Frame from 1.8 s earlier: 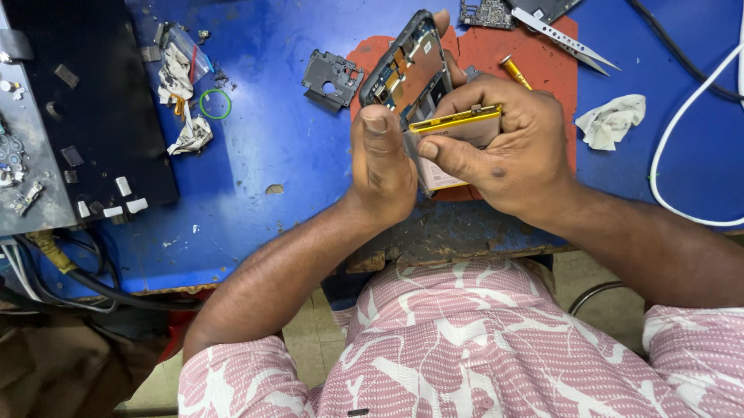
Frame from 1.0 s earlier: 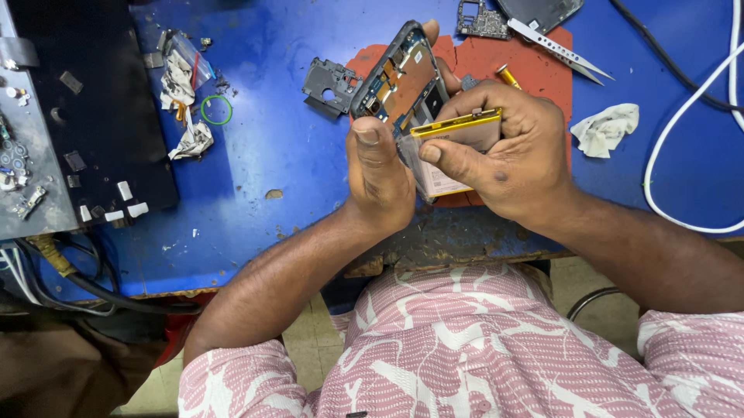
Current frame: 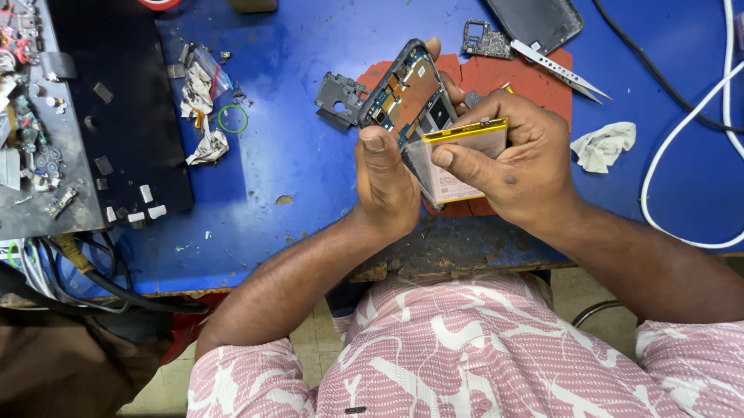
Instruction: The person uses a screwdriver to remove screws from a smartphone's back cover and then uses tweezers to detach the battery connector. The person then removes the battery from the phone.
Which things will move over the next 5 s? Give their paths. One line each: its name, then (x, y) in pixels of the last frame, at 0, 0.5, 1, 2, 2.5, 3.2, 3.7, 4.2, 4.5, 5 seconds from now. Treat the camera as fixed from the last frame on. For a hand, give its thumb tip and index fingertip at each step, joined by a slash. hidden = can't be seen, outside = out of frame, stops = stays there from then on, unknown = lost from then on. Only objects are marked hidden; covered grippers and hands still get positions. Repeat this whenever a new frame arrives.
opened smartphone body: (417, 110) (420, 113) (380, 93) (422, 106) (426, 108) (417, 110) (411, 95) (421, 105) (422, 106) (416, 108)
yellow-edged phone battery with clear film: (464, 158) (463, 168) (419, 144) (443, 151) (445, 152) (433, 154) (445, 150) (457, 160) (461, 161) (468, 162)
left hand: (365, 144)/(427, 62) (372, 129)/(442, 65) (325, 112)/(382, 36) (384, 140)/(438, 65) (388, 141)/(441, 60) (371, 138)/(422, 59) (376, 125)/(413, 50) (393, 135)/(426, 61) (391, 147)/(432, 68) (375, 145)/(423, 59)
right hand: (443, 154)/(460, 137) (445, 162)/(459, 143) (420, 181)/(422, 142) (431, 159)/(448, 141) (433, 156)/(457, 146) (435, 159)/(450, 146) (423, 167)/(430, 127) (424, 153)/(428, 139) (428, 152)/(433, 138) (435, 143)/(441, 129)

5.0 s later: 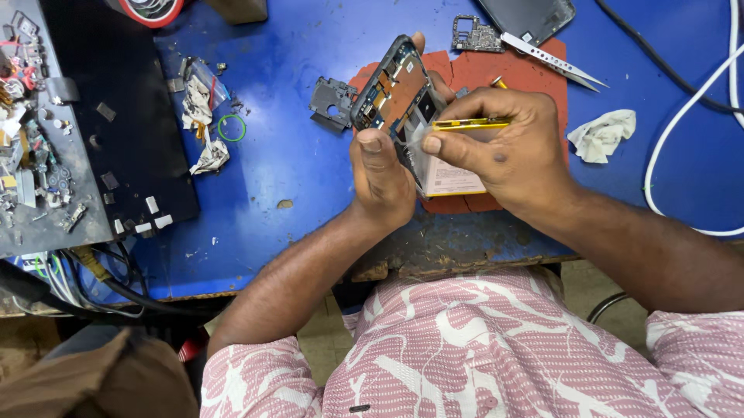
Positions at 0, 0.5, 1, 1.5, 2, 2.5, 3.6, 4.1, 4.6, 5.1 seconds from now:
opened smartphone body: (405, 109) (400, 109) (399, 108) (401, 113) (417, 118) (421, 121) (402, 121) (386, 111) (372, 106) (325, 85)
yellow-edged phone battery with clear film: (463, 159) (466, 159) (470, 158) (472, 159) (478, 162) (480, 162) (510, 152) (483, 158) (470, 166) (489, 196)
left hand: (363, 150)/(411, 59) (353, 139)/(406, 55) (346, 136)/(399, 51) (344, 118)/(409, 51) (379, 98)/(436, 100) (380, 93)/(447, 103) (351, 75)/(412, 60) (325, 83)/(378, 66) (312, 74)/(395, 62) (247, 54)/(337, 21)
right hand: (428, 142)/(434, 128) (437, 140)/(445, 127) (444, 135)/(455, 127) (450, 136)/(464, 127) (452, 140)/(469, 130) (456, 140)/(471, 128) (488, 130)/(507, 119) (471, 136)/(498, 130) (461, 142)/(485, 132) (490, 198)/(525, 173)

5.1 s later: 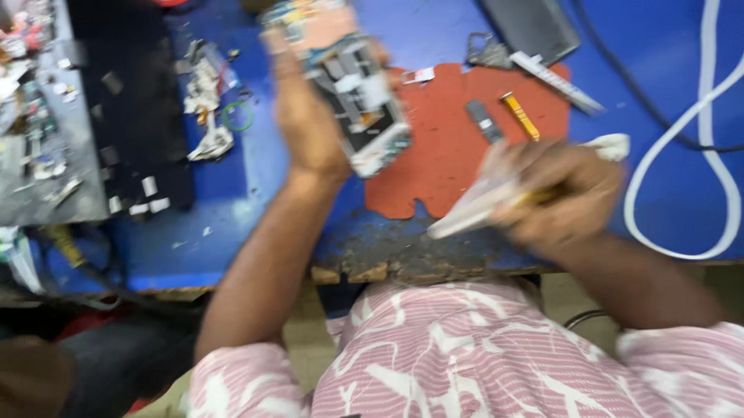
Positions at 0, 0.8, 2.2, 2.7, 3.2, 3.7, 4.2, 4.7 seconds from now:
opened smartphone body: (344, 81) (438, 168) (415, 172) stops
yellow-edged phone battery with clear film: (494, 203) (534, 84) (456, 134) (431, 150) (452, 173) (475, 197) (544, 177) (516, 229)
left hand: (270, 42)/(360, 22) (439, 159)/(444, 101) (407, 122)/(405, 70) (423, 129)/(409, 82) (441, 154)/(444, 118) (456, 183)/(482, 158) (527, 173)/(580, 131) (482, 216)/(535, 186)
right hand: (497, 205)/(529, 184) (559, 98)/(599, 61) (480, 152)/(499, 140) (475, 145)/(474, 114) (496, 147)/(506, 114) (518, 198)/(521, 137) (566, 185)/(576, 164) (545, 214)/(552, 205)

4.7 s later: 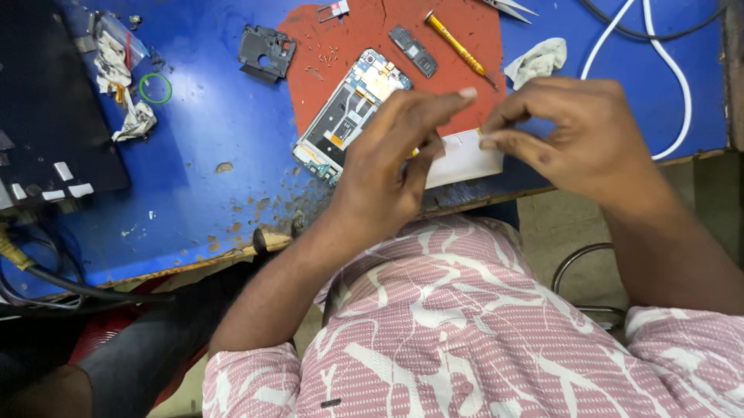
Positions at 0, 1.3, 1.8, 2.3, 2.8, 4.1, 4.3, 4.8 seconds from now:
yellow-edged phone battery with clear film: (460, 158) (450, 164) (435, 229) (426, 267) (426, 279) (423, 279) (413, 246) (410, 166)
left hand: (424, 150)/(460, 102) (428, 151)/(426, 143) (402, 225)/(398, 222) (403, 263)/(392, 257) (405, 283)/(390, 281) (408, 279)/(410, 274) (399, 248)/(401, 246) (391, 186)/(399, 173)
right hand: (492, 139)/(496, 127) (465, 145)/(479, 135) (460, 215)/(466, 207) (454, 256)/(454, 244) (450, 278)/(457, 258) (438, 260)/(446, 253) (441, 232)/(433, 220) (438, 163)/(439, 156)

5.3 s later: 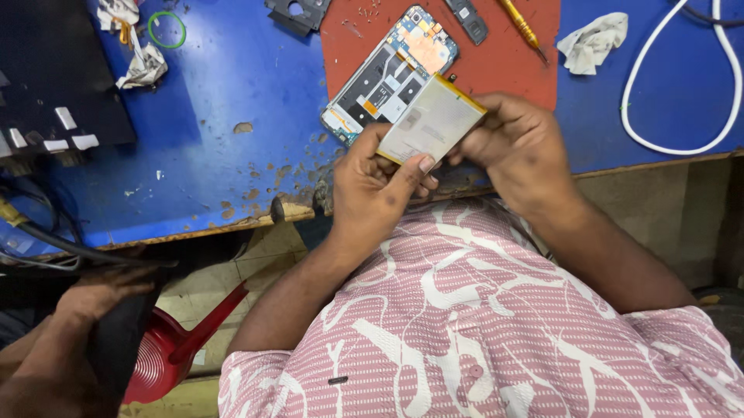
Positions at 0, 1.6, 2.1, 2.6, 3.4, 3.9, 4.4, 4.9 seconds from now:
opened smartphone body: (387, 77) (396, 78) (396, 83) (361, 69) (407, 105) (410, 105) (402, 108) (411, 106)
left hand: (426, 158)/(417, 139) (394, 128)/(352, 61) (393, 117)/(364, 82) (360, 122)/(353, 48) (379, 137)/(402, 84) (390, 139)/(408, 85) (366, 132)/(406, 92) (394, 140)/(405, 84)
right hand: (468, 136)/(459, 119) outside unknown

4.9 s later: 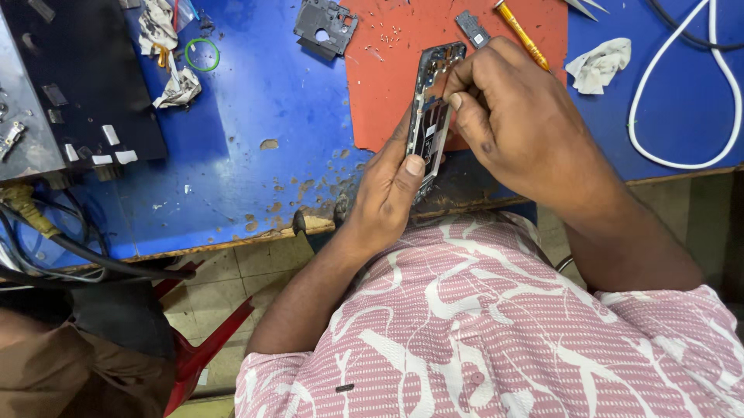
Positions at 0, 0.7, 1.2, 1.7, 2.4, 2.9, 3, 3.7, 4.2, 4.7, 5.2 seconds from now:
opened smartphone body: (430, 123) (424, 127) (428, 133) (430, 134) (429, 129) (421, 129) (420, 130) (409, 116) (397, 112) (391, 109) (390, 113)
left hand: (414, 155)/(422, 103) (382, 150)/(427, 118) (397, 160)/(427, 119) (405, 165)/(428, 119) (413, 160)/(425, 109) (385, 152)/(417, 115) (385, 152)/(417, 115) (370, 134)/(409, 108) (357, 134)/(405, 106) (348, 129)/(405, 106) (349, 130)/(397, 100)
right hand: (454, 96)/(460, 90) (454, 130)/(443, 115) (441, 119)/(445, 105) (441, 124)/(454, 109) (440, 133)/(453, 116) (428, 122)/(422, 100) (427, 121)/(425, 103) (425, 157)/(435, 150) (429, 215)/(432, 201) (456, 155)/(469, 156) (428, 182)/(438, 178)

